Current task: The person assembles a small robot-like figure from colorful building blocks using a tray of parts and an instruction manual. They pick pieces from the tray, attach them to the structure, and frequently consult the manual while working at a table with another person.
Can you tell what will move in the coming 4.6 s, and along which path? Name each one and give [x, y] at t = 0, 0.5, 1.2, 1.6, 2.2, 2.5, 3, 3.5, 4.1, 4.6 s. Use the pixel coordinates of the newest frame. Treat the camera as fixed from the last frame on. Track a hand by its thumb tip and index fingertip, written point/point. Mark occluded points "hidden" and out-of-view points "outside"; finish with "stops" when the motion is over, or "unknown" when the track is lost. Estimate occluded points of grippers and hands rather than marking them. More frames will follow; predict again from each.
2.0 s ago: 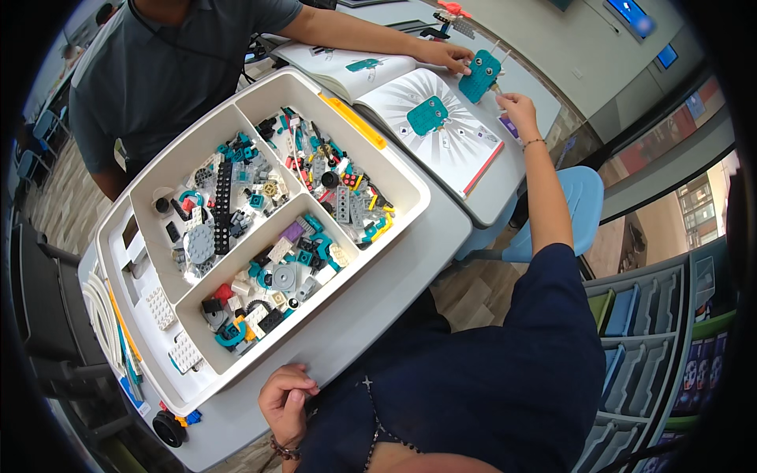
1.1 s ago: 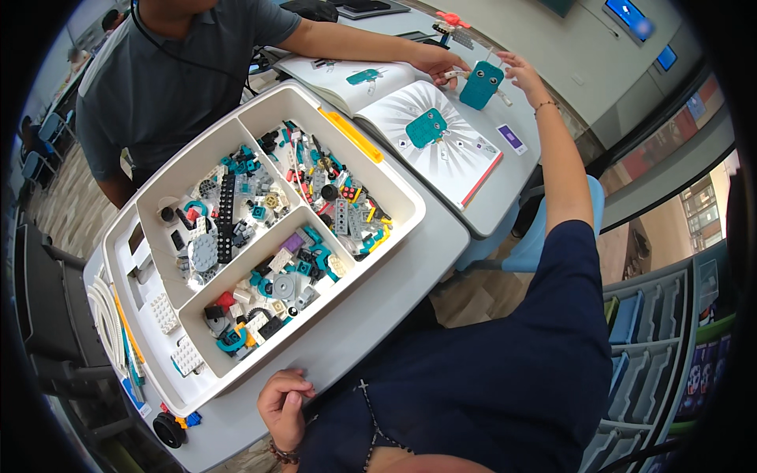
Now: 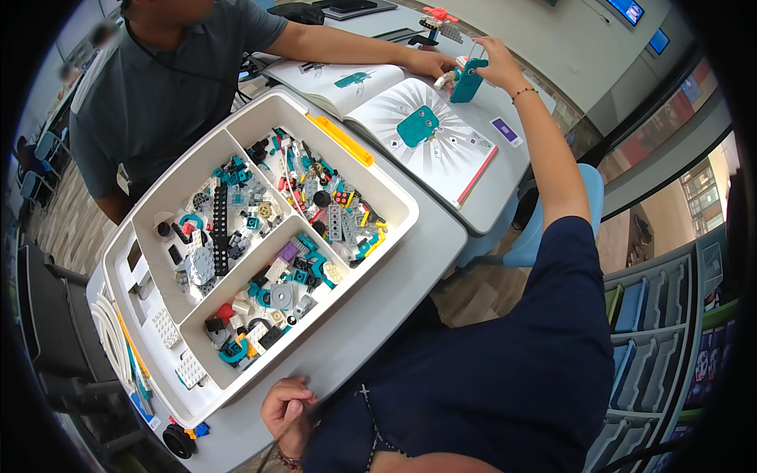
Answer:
purple and white card: [506, 131] [506, 131] [506, 131] [506, 131] [516, 139] [519, 142] [517, 143] [496, 91] [448, 71] [443, 68]
right hand: [483, 64]/[473, 38] [485, 67]/[482, 48] [482, 69]/[482, 48] [506, 87]/[515, 79] [523, 141]/[531, 148] [532, 146]/[536, 153] [524, 147]/[529, 148] [506, 103]/[504, 109] [458, 83]/[460, 94] [454, 83]/[457, 90]

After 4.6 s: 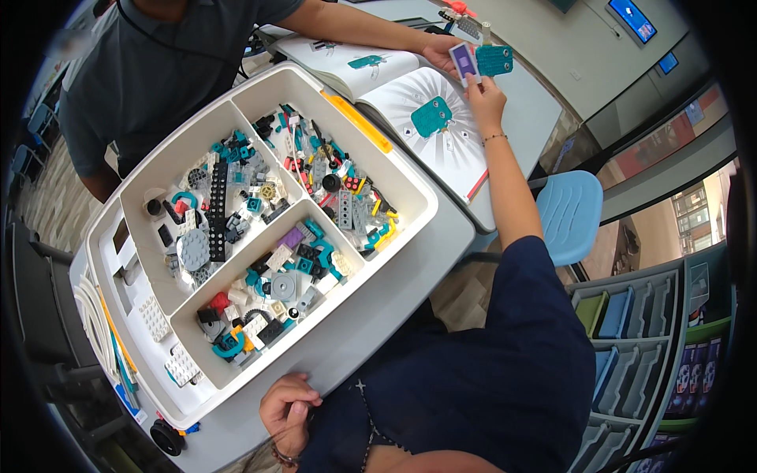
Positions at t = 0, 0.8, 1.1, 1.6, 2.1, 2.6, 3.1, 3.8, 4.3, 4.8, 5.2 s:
purple and white card: [465, 63] [423, 93] stops
right hand: [469, 79]/[471, 86] [440, 110]/[445, 109] [440, 107]/[445, 105] [439, 108]/[445, 107] [438, 109]/[445, 108] [441, 107]/[450, 109] stops

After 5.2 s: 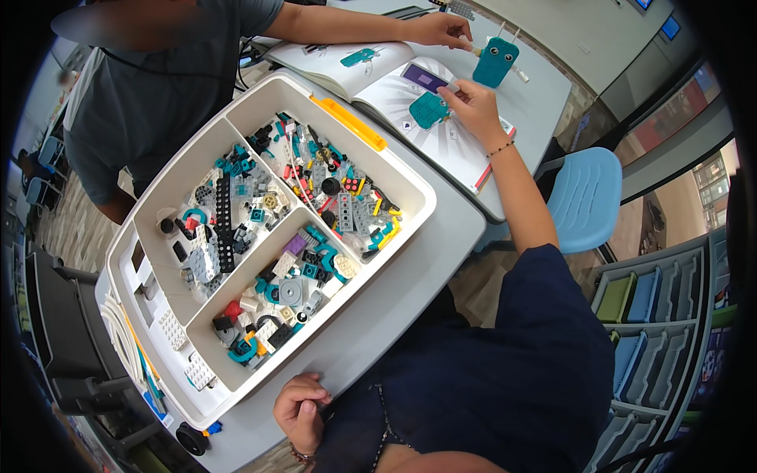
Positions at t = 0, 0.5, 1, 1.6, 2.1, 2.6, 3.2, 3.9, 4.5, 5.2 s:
purple and white card: [425, 79] [443, 97] stops
left hand: [311, 403]/[320, 394] [306, 402]/[316, 394] [306, 397]/[317, 390] [315, 391]/[325, 383] [316, 390]/[327, 381] [313, 390]/[325, 382] [303, 399]/[315, 391] outside [201, 432]/[169, 422] [190, 426]/[163, 424]
right hand: [442, 92]/[452, 98] [513, 85]/[521, 80] [523, 83]/[525, 76] [519, 29]/[517, 17] [500, 24]/[499, 22] [517, 49]/[522, 27] [514, 32]/[513, 30] [447, 116]/[426, 70] [596, 447]/[615, 447] [689, 329]/[710, 316]

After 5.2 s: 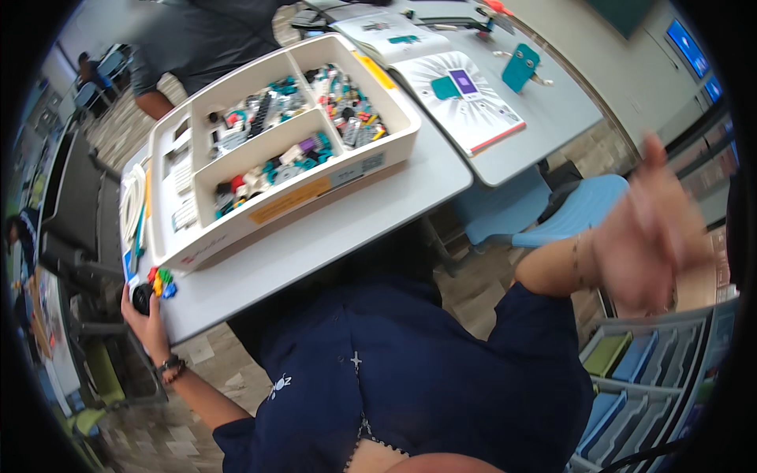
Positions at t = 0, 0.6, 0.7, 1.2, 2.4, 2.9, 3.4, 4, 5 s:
purple and white card: [462, 82] [462, 82] [462, 82] [470, 82] [542, 117] stops
instruction manual: [423, 60] [423, 60] [423, 60] [423, 60] [421, 61] [415, 54] [414, 45] [420, 57] [419, 60]
left hand: [150, 297]/[127, 285] [151, 296]/[132, 285] [150, 294]/[132, 283] [138, 304]/[128, 292] [136, 281]/[137, 286] [132, 285]/[141, 290] [134, 280]/[139, 281] [134, 283]/[141, 287] [133, 290]/[138, 293]
right hand: [665, 248]/[686, 213] [512, 105]/[518, 98] [508, 103]/[513, 97] [477, 97]/[492, 95] [501, 126]/[527, 125] [511, 98]/[506, 104] [367, 28]/[360, 27] [390, 90]/[389, 66] [375, 108]/[371, 91]

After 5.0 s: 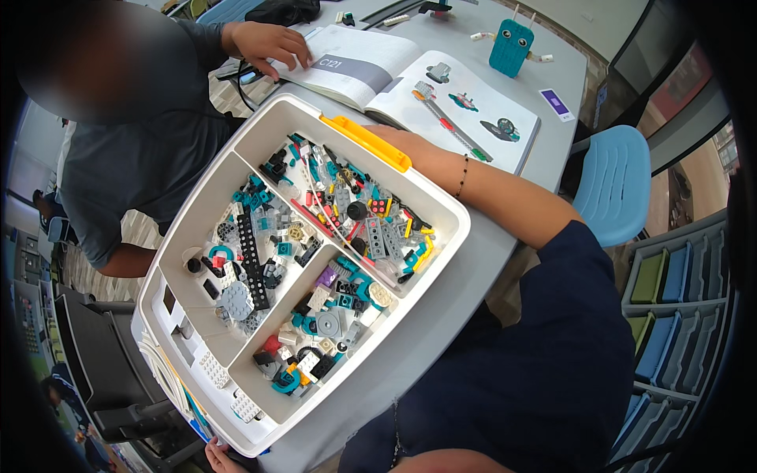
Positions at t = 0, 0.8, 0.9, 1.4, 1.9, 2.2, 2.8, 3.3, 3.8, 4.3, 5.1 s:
teal block robot figure: [511, 48] [511, 48] [511, 48] [511, 48] [511, 48] [511, 48] [509, 47] [514, 50] [527, 51] [501, 50] [519, 52]
right hand: [368, 164]/[354, 143] [399, 119]/[383, 101] [462, 62]/[459, 45] [520, 59]/[525, 42] [545, 132]/[554, 113] [534, 65]/[544, 57] [502, 65]/[511, 68] [512, 63]/[516, 61] [522, 63]/[530, 64] [499, 67]/[503, 60] [516, 65]/[523, 66]

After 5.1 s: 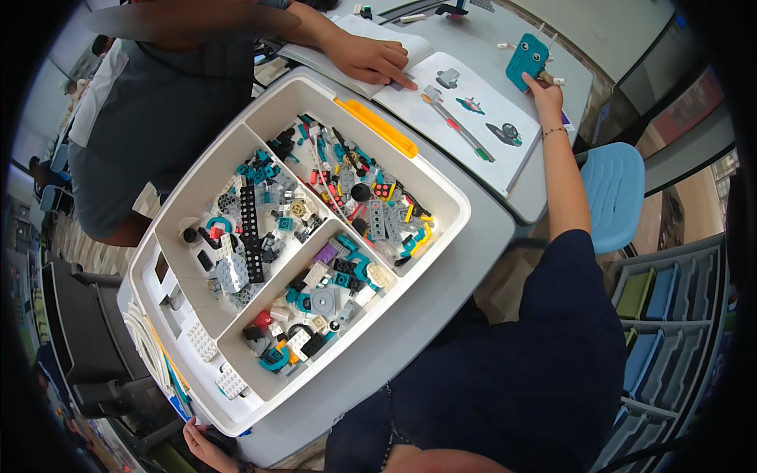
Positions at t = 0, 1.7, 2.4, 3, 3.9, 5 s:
right hand: [523, 74]/[529, 75] [517, 117]/[516, 128] [364, 49]/[343, 48] [367, 109]/[364, 101] [390, 120]/[383, 125] [515, 116]/[526, 112]

